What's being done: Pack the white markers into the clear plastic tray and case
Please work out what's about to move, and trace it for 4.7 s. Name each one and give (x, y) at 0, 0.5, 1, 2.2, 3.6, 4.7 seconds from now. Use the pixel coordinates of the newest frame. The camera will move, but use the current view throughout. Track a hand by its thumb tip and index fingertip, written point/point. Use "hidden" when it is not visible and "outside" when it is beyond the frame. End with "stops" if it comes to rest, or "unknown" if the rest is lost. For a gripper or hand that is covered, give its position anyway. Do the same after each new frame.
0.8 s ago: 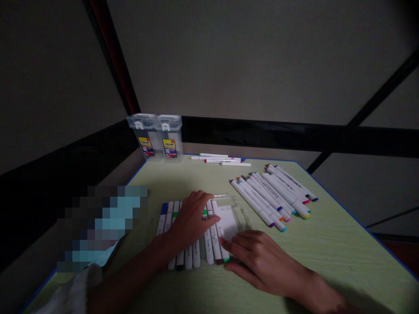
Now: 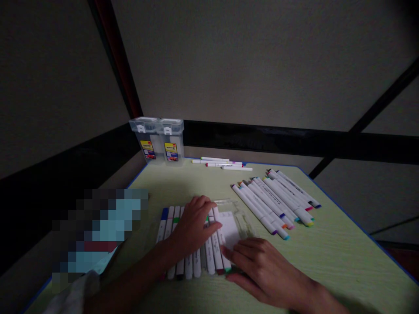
left hand: (217, 223)/(219, 210) (217, 224)/(219, 212) (217, 223)/(219, 211) (216, 225)/(218, 212) (215, 222)/(218, 211) (228, 173)/(227, 166)
right hand: (227, 278)/(221, 257) (227, 278)/(219, 256) (227, 280)/(220, 254) (229, 282)/(219, 252) (222, 279)/(216, 246) (226, 276)/(218, 247)

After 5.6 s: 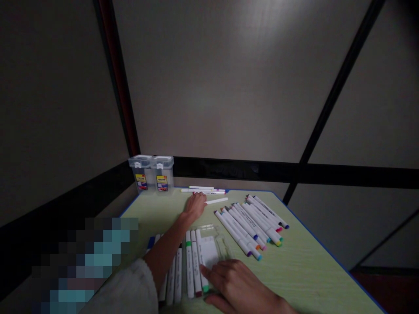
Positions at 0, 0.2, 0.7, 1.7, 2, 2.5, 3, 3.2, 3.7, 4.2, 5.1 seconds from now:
white marker with pale gray ends: (214, 201) (213, 202) (208, 211) (214, 228) (217, 230) (217, 234) (212, 241) (213, 242) (210, 249) (210, 247) (206, 254)
right hand: (209, 305)/(200, 272) (208, 303)/(200, 271) (208, 303)/(200, 271) (214, 268)/(210, 236) (215, 268)/(212, 233) (216, 272)/(210, 239) (214, 277)/(204, 250) (214, 276)/(205, 258) (209, 290)/(211, 276) (210, 282)/(211, 274) (209, 290)/(208, 277)

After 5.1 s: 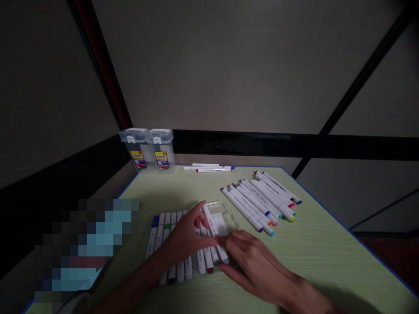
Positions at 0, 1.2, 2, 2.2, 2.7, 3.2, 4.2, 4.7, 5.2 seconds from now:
left hand: (213, 242)/(207, 203) (214, 239)/(211, 207) (212, 240)/(214, 213) (212, 243)/(214, 215) (212, 243)/(215, 218) (211, 243)/(215, 218) (208, 238)/(211, 214) (201, 221)/(213, 216) (201, 220)/(213, 217)
right hand: (220, 267)/(218, 254) (221, 265)/(214, 251) (224, 260)/(214, 250) (225, 266)/(214, 249) (233, 275)/(215, 245) (231, 273)/(218, 250) (227, 267)/(226, 263) (227, 263)/(236, 276) (226, 266)/(232, 274)

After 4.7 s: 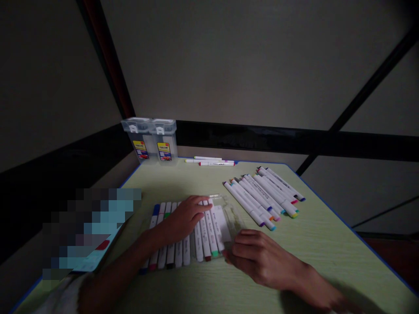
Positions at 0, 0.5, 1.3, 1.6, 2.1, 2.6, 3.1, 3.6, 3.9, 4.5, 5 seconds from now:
left hand: (202, 212)/(214, 209) (202, 212)/(214, 210) (205, 213)/(214, 210) (207, 213)/(216, 202) (216, 228)/(217, 202) (213, 227)/(216, 202) (210, 179)/(209, 172) (209, 178)/(206, 165) stops
right hand: (227, 254)/(235, 267) (226, 256)/(231, 264) (227, 259)/(229, 264) (227, 259)/(229, 264) (228, 259)/(227, 264) (228, 259)/(228, 263) (223, 256)/(229, 261) (221, 260)/(227, 264) stops

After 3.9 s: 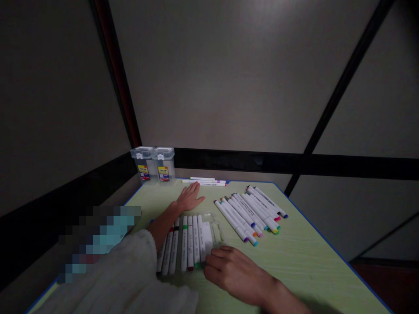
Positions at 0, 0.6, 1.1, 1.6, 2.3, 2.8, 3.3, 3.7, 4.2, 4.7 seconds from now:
white marker with red ends: (211, 184) (212, 186) (212, 186) (211, 187) (202, 191) (207, 192) (212, 205) (203, 224) (203, 236) (207, 237)
left hand: (204, 198)/(200, 184) (204, 198)/(200, 183) (205, 197)/(201, 184) (204, 195)/(203, 189) (195, 191)/(193, 188) (188, 198)/(187, 198) (189, 200)/(188, 202) (188, 199)/(183, 203) (194, 204)/(191, 207) (202, 218)/(204, 204)
right hand: (207, 275)/(211, 277) (208, 275)/(210, 277) (209, 273)/(210, 276) (210, 272)/(210, 275) (213, 274)/(211, 278) (211, 278)/(213, 282) (206, 278)/(209, 280) (206, 276)/(203, 277) (211, 261)/(206, 256) (207, 272)/(199, 259)

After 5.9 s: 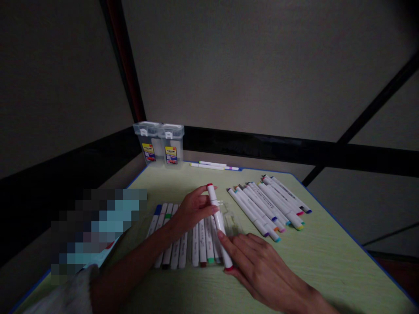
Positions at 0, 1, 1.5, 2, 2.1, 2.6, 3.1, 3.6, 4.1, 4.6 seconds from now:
white marker with red ends: (219, 225) (217, 229) (219, 230) stops
left hand: (221, 211)/(218, 189) (217, 212)/(212, 194) (208, 213)/(215, 198) (208, 211)/(221, 203) (208, 212)/(222, 202) (207, 214)/(223, 204) (205, 217)/(224, 205) (206, 216)/(225, 204) (206, 217)/(225, 204) (203, 218)/(224, 204)
right hand: (225, 268)/(215, 237) (223, 274)/(216, 252) (224, 270)/(219, 249) (223, 272)/(218, 248) (223, 272)/(219, 250) (223, 275)/(219, 254) stops

